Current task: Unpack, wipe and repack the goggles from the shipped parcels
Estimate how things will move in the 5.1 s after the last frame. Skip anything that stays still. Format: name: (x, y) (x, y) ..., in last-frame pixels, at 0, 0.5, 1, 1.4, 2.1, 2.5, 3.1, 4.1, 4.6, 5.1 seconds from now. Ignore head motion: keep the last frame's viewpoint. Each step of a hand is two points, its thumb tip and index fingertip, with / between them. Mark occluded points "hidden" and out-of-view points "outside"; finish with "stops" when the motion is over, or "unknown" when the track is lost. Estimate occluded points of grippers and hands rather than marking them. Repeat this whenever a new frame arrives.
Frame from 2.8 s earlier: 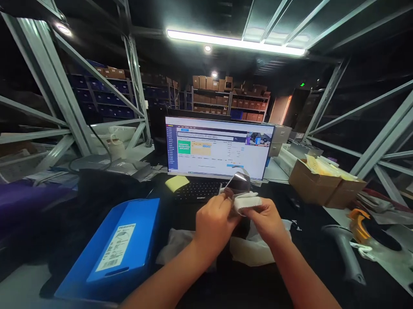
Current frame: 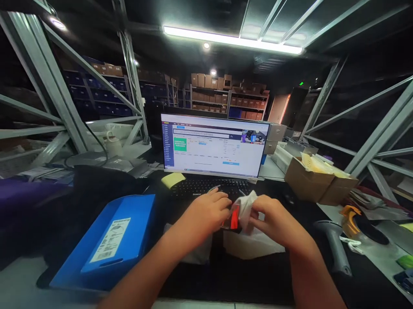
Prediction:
dark-lens goggles: (234, 218) (235, 223) (234, 221) (233, 220) (233, 216) (239, 203) (227, 185) (244, 207) (242, 206) (226, 182)
white wiping cloth: (246, 209) (243, 218) (244, 219) (237, 223) (240, 215) (259, 186) (232, 198) (259, 195) (259, 201) (232, 209)
left hand: (223, 217)/(228, 218) (222, 219)/(226, 221) (226, 226)/(230, 222) (230, 219)/(232, 222) (229, 215)/(231, 219) (224, 210)/(228, 211) (222, 200)/(220, 208) (239, 217)/(235, 218) (238, 214)/(233, 215) (220, 210)/(227, 201)
right hand: (252, 219)/(256, 226) (248, 223)/(262, 216) (245, 227)/(258, 220) (244, 223)/(254, 223) (245, 219)/(254, 214) (259, 187)/(259, 184) (220, 204)/(230, 207) (254, 186)/(256, 187) (252, 191)/(255, 191) (231, 207)/(234, 216)

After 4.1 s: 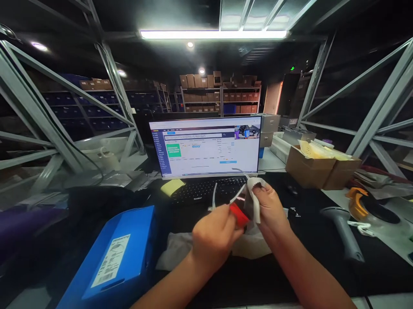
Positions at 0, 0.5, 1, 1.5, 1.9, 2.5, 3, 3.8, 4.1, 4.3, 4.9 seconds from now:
dark-lens goggles: (241, 209) (238, 209) (221, 184) (230, 195) (220, 221) (234, 227) (235, 229) (216, 191) (225, 194) (229, 200) (222, 196)
white wiping cloth: (255, 194) (255, 200) (230, 212) (249, 206) (231, 223) (255, 225) (249, 227) (236, 201) (237, 204) (246, 202) (233, 204)
left hand: (238, 219)/(234, 221) (235, 218)/(230, 219) (219, 214)/(225, 203) (215, 220)/(223, 194) (214, 219)/(226, 212) (220, 224)/(233, 210) (221, 224)/(233, 211) (202, 200)/(204, 186) (212, 206)/(217, 188) (218, 209)/(222, 190) (213, 209)/(218, 191)
right hand: (248, 185)/(252, 186) (246, 192)/(251, 190) (229, 210)/(232, 219) (244, 204)/(255, 205) (238, 230)/(249, 216) (255, 234)/(266, 216) (255, 238)/(264, 224) (236, 194)/(239, 195) (233, 203)/(247, 205) (247, 188)/(251, 187) (226, 204)/(234, 201)

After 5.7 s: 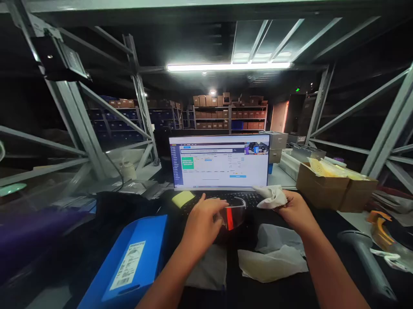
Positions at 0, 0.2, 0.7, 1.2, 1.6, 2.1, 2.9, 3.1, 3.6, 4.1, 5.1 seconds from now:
dark-lens goggles: (231, 215) (229, 223) (234, 223) (239, 223) (237, 210) (238, 217) (271, 217) (273, 221) (265, 219) (299, 196) (255, 230)
white wiping cloth: (272, 197) (254, 222) (249, 230) (264, 215) (277, 214) stops
translucent white protective sleeve: (277, 238) (277, 238) (277, 238) (277, 238) (277, 238) (277, 238) (277, 238) (277, 238) (277, 238) (285, 237) (216, 225)
left hand: (214, 218)/(229, 205) (218, 223)/(234, 210) (230, 228)/(239, 226) (223, 217)/(229, 205) (223, 210)/(224, 199) (223, 214)/(228, 201) (244, 226)/(247, 225) (246, 221)/(248, 230) (247, 218)/(244, 224) (259, 224)/(268, 222) (217, 232)/(214, 239)
right hand: (266, 205)/(264, 201) (256, 224)/(258, 232) (242, 226)/(251, 235) (255, 206)/(260, 207) (274, 200)/(274, 196) (259, 208)/(255, 211) (293, 217)/(289, 219) (290, 224)/(285, 227) (289, 233)/(284, 231) (320, 211)/(314, 211) (274, 243)/(271, 238)

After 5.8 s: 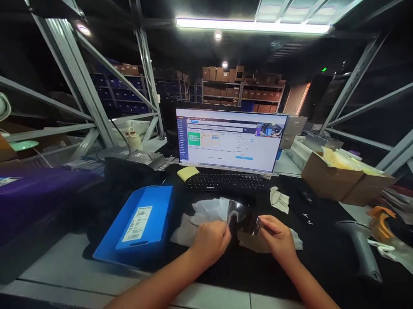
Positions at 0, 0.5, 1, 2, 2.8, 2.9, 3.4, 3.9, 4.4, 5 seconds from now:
dark-lens goggles: (243, 219) (245, 225) (246, 234) (247, 227) hidden hidden hidden hidden hidden hidden
translucent white protective sleeve: (212, 211) (218, 213) (220, 219) (224, 214) (256, 219) (262, 212) (259, 220) (238, 248) (231, 258) hidden
gray drawstring pouch: (185, 232) (185, 232) (185, 232) (185, 232) (185, 232) (185, 232) (201, 231) (188, 233) (194, 238) (204, 251)
left hand: (226, 228)/(223, 239) (238, 209)/(231, 202) (250, 226)/(253, 225) (231, 232)/(232, 246) (248, 266)/(244, 270) (237, 252)/(233, 254) (203, 244)/(211, 242) (198, 258)/(208, 231) (208, 268)/(221, 238) (213, 296)/(235, 276)
right hand: (259, 225)/(253, 221) (260, 230)/(251, 226) (259, 233)/(249, 229) (255, 231)/(250, 231) (265, 229)/(262, 226) (270, 223)/(266, 220) (272, 230)/(269, 219) (248, 252)/(249, 248) (236, 263)/(229, 259) (226, 263)/(219, 256)

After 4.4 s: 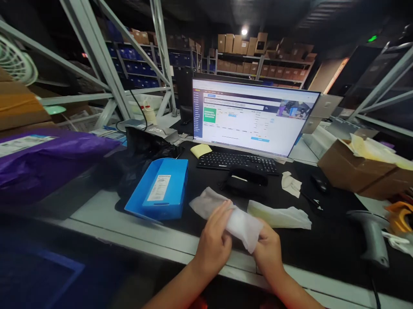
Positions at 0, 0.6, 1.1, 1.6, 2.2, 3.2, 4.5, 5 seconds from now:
gray drawstring pouch: (210, 205) (222, 217) (226, 220) (232, 219) (221, 215) (234, 162) (264, 168) (265, 172)
black goggle case: (246, 180) (246, 180) (246, 180) (246, 180) (253, 181) (234, 187) (236, 184) (239, 186)
left hand: (221, 231)/(235, 208) (225, 252)/(247, 239) (210, 249)/(208, 255) (207, 224)/(209, 225) (235, 189)/(244, 176) (229, 196)/(243, 190) (225, 201)/(240, 192) (223, 197)/(237, 198)
right hand: (247, 230)/(240, 226) (236, 229)/(231, 223) (241, 239)/(246, 242) (289, 229)/(281, 230) (220, 231)/(225, 215) (243, 173)/(240, 162) (269, 171)/(269, 166) (266, 176)/(269, 168)

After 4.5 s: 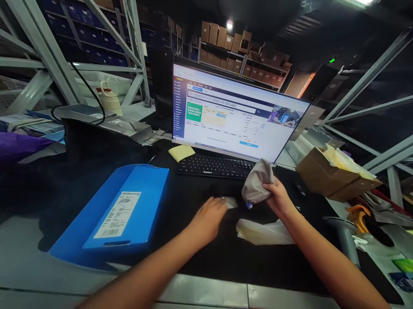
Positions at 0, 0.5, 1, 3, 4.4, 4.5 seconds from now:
gray drawstring pouch: (258, 182) (258, 185) (254, 218) (229, 197) stops
yellow lens in white sleeve: (263, 232) (263, 232) (263, 232) (263, 237) (250, 235) (253, 230)
black goggle case: (226, 198) (228, 200) (229, 207) (231, 193) stops
left hand: (212, 219)/(229, 207) (210, 214)/(226, 215) (217, 219)/(226, 222) (241, 254)/(244, 220) (228, 243)/(233, 215) (228, 243)/(230, 210)
right hand: (263, 185)/(263, 178) (260, 190)/(261, 179) (263, 220)/(258, 217) (278, 244)/(277, 243) (257, 242)/(251, 221) (265, 237)/(259, 219)

